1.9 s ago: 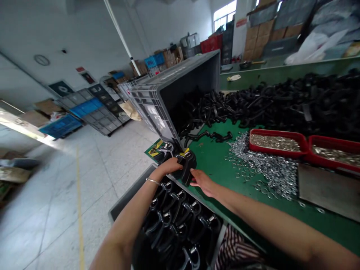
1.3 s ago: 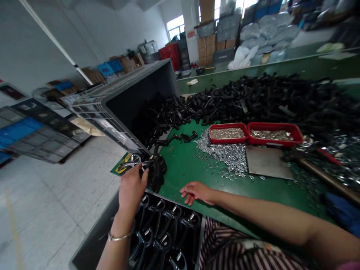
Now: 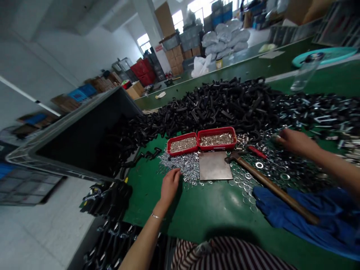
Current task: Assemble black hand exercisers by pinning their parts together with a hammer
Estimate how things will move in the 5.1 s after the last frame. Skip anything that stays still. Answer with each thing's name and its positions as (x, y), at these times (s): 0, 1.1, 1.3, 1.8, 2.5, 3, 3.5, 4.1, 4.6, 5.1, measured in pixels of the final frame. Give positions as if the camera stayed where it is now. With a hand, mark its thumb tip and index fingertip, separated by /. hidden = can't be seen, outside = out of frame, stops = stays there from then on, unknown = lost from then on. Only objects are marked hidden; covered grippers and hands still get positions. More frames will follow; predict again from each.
black exerciser handle piece: (155, 153) (155, 153) (155, 153) (155, 153) (155, 153) (155, 153) (155, 153) (155, 151) (160, 157) (167, 166)
small silver metal sleeve: hidden (210, 160) (213, 160) (213, 160) (204, 176) (206, 178) (203, 177) (194, 174) (186, 187) (195, 180)
left hand: (181, 173)/(183, 170) (190, 169)/(190, 170) (185, 166)/(186, 166) (193, 169)/(194, 169) (199, 172)/(200, 173) (202, 174)/(204, 174) (200, 176)/(202, 177) (154, 156)/(157, 149) (155, 159)/(155, 156) (157, 162)/(159, 159)
right hand: (275, 134)/(282, 137) (213, 160)/(210, 158) (216, 160)/(213, 158) (216, 159)/(213, 159) (205, 171)/(207, 172) (208, 174)/(208, 174) (205, 176)/(204, 174) (191, 176)/(192, 171) (183, 190)/(185, 185) (192, 182)/(195, 180)

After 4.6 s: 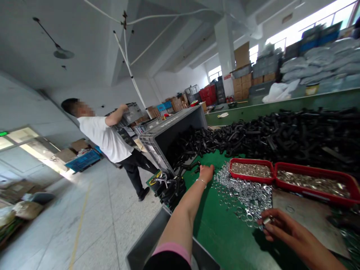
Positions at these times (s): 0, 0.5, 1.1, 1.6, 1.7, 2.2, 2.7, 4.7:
black exerciser handle piece: (219, 172) (228, 185) (289, 228) (301, 236) (304, 245) (267, 208) (290, 209) (307, 217)
small silver metal sleeve: (267, 221) (281, 220) (318, 219) (314, 216) (313, 219) (263, 192) (280, 193) hidden
left hand: (213, 172)/(213, 169) (228, 177)/(225, 174) (293, 212)/(289, 210) (308, 218)/(304, 218) (322, 230)/(319, 229) (274, 195)/(271, 199) (290, 195)/(290, 198) unknown
right hand: (266, 223)/(260, 218) (280, 220)/(276, 219) (320, 213)/(322, 214) (313, 215)/(309, 213) (313, 217)/(309, 216) (292, 206)/(291, 210) (303, 206)/(298, 209) (330, 219)/(327, 213)

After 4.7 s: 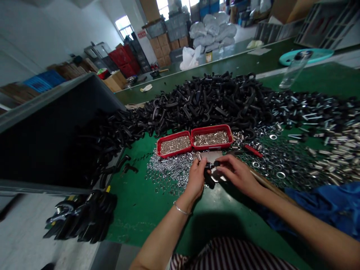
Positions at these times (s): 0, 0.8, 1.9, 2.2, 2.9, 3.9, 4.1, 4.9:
wooden-handled hammer: (269, 186) (269, 186) (269, 186) (269, 186) (258, 176) (266, 185) (264, 184) (257, 181)
black exerciser handle piece: (209, 171) (205, 170) (206, 177) (205, 172) (203, 165) (207, 167) stops
small silver metal sleeve: hidden (197, 159) (199, 164) (214, 160) stops
right hand: (219, 168)/(217, 164) (207, 170)/(211, 174) (208, 173)/(211, 177) (218, 179)/(216, 178) (249, 173)/(244, 167) (245, 168)/(243, 171) (243, 169)/(240, 171) (237, 165)/(230, 153)

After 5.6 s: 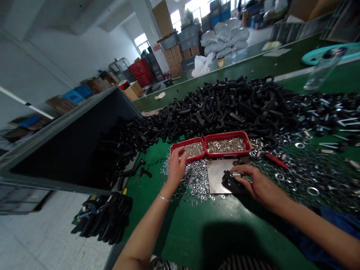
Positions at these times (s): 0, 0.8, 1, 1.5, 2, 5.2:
bunch of assembled black hand exercisers: (115, 217) (115, 217) (115, 217) (109, 215) (110, 224) (161, 261)
small silver metal sleeve: (236, 175) (224, 185) hidden hidden hidden hidden
left hand: (185, 155)/(185, 150) (97, 222)/(106, 215) (70, 233)/(86, 231) (99, 218)/(99, 228) (104, 227)/(116, 222) (163, 256)/(161, 265)
right hand: (237, 178)/(236, 171) (154, 217)/(156, 212) (122, 215)/(131, 209) (99, 211)/(109, 214) (100, 234)/(108, 228) outside

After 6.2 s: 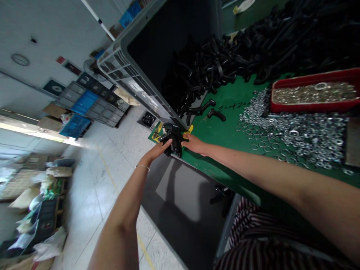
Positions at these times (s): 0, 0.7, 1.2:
bunch of assembled black hand exercisers: (173, 140) (200, 155) (201, 156)
left hand: (173, 141)/(174, 147) (191, 153)/(204, 160) (198, 147)/(205, 158)
right hand: (181, 144)/(179, 139) (201, 145)/(209, 150) (198, 138)/(202, 146)

